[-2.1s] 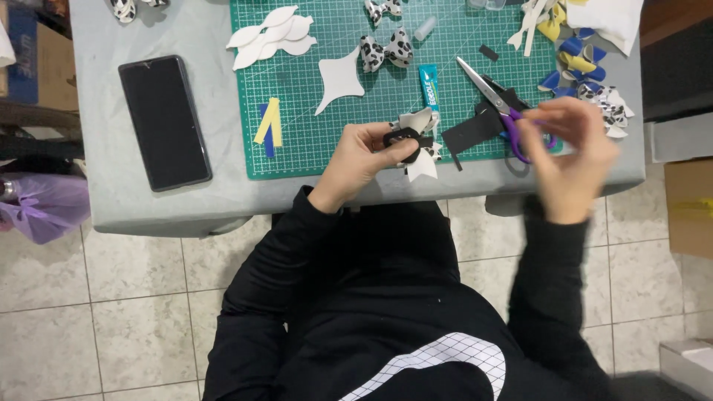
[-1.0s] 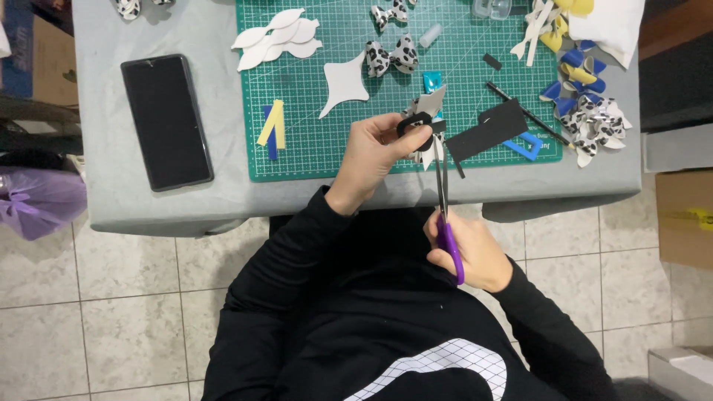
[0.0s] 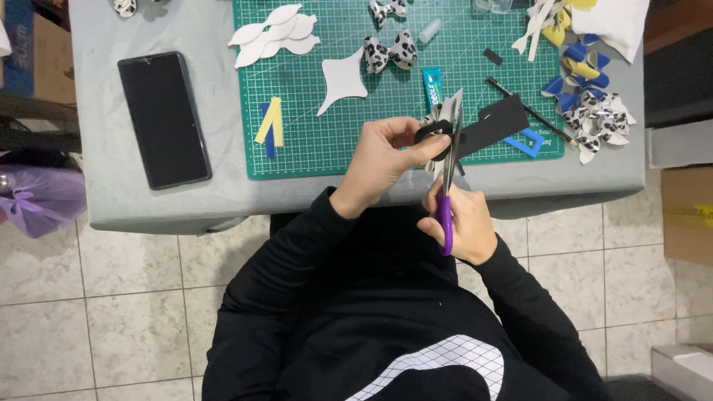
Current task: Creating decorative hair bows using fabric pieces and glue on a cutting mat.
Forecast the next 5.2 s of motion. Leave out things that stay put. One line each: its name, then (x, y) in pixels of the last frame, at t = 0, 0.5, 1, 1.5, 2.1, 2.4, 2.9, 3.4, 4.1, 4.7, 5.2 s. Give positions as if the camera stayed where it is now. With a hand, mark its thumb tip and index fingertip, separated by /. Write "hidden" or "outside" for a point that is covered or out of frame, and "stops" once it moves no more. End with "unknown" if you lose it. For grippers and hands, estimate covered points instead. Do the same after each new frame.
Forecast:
cow-print bow with black hair tie: (440, 129) (437, 132) (391, 130) (398, 148) (436, 203) (435, 212) (431, 216) (445, 222) (458, 215) (461, 216) (465, 216)
purple-handled scissors: (448, 180) (447, 178) (530, 129) (522, 113) stops
teal glue tube: (432, 87) (432, 87) (432, 87) (432, 87) (432, 87) (432, 87) (432, 87) (516, 103) (566, 168) (555, 171) (565, 172)
left hand: (442, 143)/(435, 148) (436, 140)/(435, 141) (390, 135)/(395, 131) (407, 155)/(398, 139) (430, 195)/(430, 207) (431, 206)/(429, 216) (425, 204)/(423, 217) (446, 205)/(437, 214) (442, 211)/(451, 213) (449, 215)/(456, 218) (457, 214)/(458, 218)
right hand: (414, 222)/(436, 208) (420, 212)/(439, 212) (522, 159)/(545, 127) (462, 116)/(471, 104) (448, 190)/(460, 179) (445, 210)/(451, 198) (419, 103)/(445, 76) (499, 105)/(504, 82) (607, 132)/(584, 137) (584, 132)/(563, 135) (591, 132)/(571, 134)

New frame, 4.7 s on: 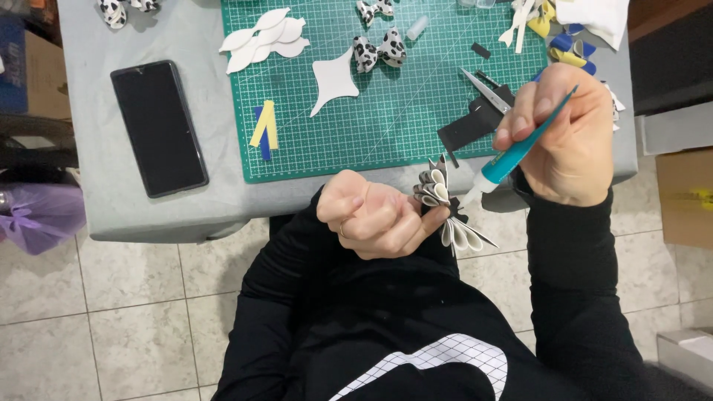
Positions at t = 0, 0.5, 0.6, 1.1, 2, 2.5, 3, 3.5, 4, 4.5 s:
cow-print bow with black hair tie: (449, 207) (453, 207) (454, 207) (458, 208) (462, 211) (461, 211) (463, 212) (418, 170) (422, 124) (427, 127)
teal glue tube: (520, 148) (526, 148) (529, 148) (537, 154) (544, 160) (546, 160) (548, 159) (474, 94) (423, 89) (422, 94)
left hand: (438, 207)/(444, 209) (445, 206)/(446, 209) (447, 207)/(448, 210) (448, 206)/(451, 209) (449, 211)/(453, 213) (444, 211)/(449, 210) (453, 211)/(453, 213) (428, 168)/(409, 161) (419, 133)/(416, 114) (424, 135)/(427, 116)
right hand: (561, 119)/(543, 124) (567, 118)/(550, 123) (570, 120)/(552, 124) (579, 128)/(561, 130) (588, 135)/(567, 138) (587, 138)/(568, 136) (587, 139)/(570, 135) (486, 65)/(486, 56) (418, 103)/(415, 76) (479, 136)/(450, 104)

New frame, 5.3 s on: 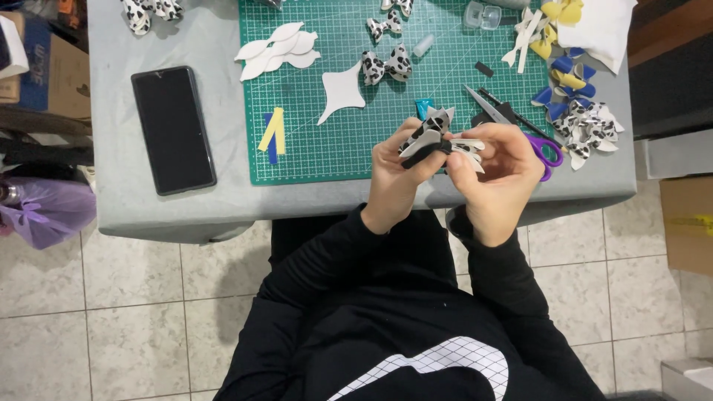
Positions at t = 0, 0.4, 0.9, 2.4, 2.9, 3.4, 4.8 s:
cow-print bow with black hair tie: (442, 143) (442, 144) (439, 144) (389, 133) (400, 130) stops
small black fabric strip: (483, 69) (483, 69) (483, 69) (483, 69) (483, 69) (484, 63) (419, 133)
left hand: (443, 156)/(444, 144) (440, 154)/(441, 139) (437, 154)/(439, 126) (389, 136)/(404, 130) (400, 131)/(411, 127) stops
right hand: (451, 155)/(472, 133) (446, 156)/(479, 134) (444, 158)/(483, 138) (582, 135)/(600, 135) (503, 66)/(508, 58) (487, 71)/(495, 51) (416, 133)/(446, 132)

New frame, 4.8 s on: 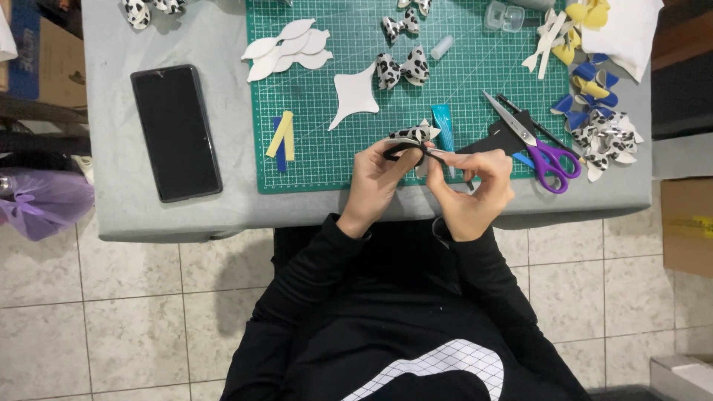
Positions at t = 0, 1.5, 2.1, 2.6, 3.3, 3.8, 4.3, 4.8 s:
small black fabric strip: (435, 156) (483, 153) (482, 152) (437, 154) (430, 157) (432, 157) (447, 159) (486, 176)
right hand: (431, 155)/(464, 159) (475, 155)/(510, 149) (475, 155)/(501, 145) (436, 157)/(471, 143) (428, 155)/(455, 151) (432, 156)/(453, 158) (447, 160)/(470, 166) (483, 177)/(507, 182)

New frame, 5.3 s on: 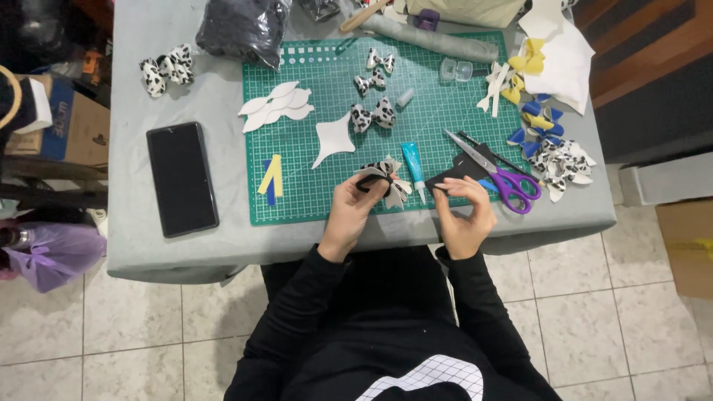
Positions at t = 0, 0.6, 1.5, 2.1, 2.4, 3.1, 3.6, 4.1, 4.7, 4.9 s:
cow-print bow with black hair tie: (385, 180) (390, 183) (387, 182) (404, 113) (405, 119) (408, 119) (424, 136) stops
left hand: (386, 184)/(392, 175) (388, 186)/(394, 177) (388, 184)/(394, 176) (402, 118)/(414, 111) (404, 123)/(414, 115) (407, 125)/(418, 117) (422, 140)/(429, 129) stops

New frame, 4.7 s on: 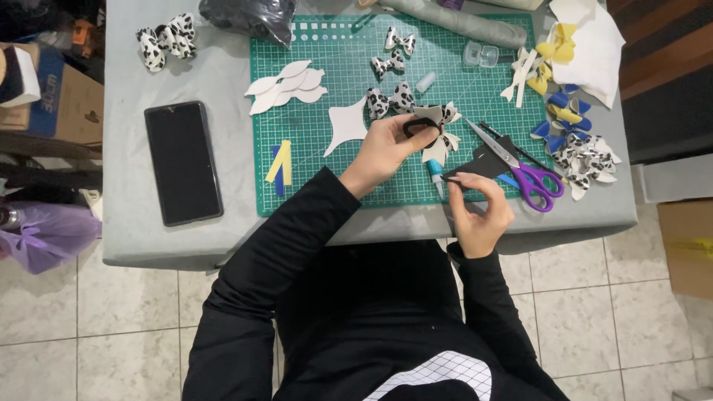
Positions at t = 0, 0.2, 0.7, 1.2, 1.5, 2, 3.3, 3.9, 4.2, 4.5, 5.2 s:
small black fabric strip: (450, 179) (452, 179) (461, 174) (463, 150) (451, 148) (445, 149) (442, 149) (490, 115) (494, 108) stops
left hand: (433, 133)/(441, 123) (434, 134)/(441, 123) (433, 134)/(440, 128) (434, 144)/(440, 137) (433, 145)/(440, 137) (433, 148)/(437, 141) (432, 147)/(439, 138) stops
right hand: (453, 182)/(469, 179) (454, 182)/(468, 179) (460, 178)/(477, 172) (466, 155)/(484, 148) (454, 151)/(469, 145) (448, 153)/(460, 151) (444, 152)/(454, 152) (493, 124)/(507, 124) (514, 106)/(524, 91) (470, 148)/(478, 126) (440, 159)/(449, 140)

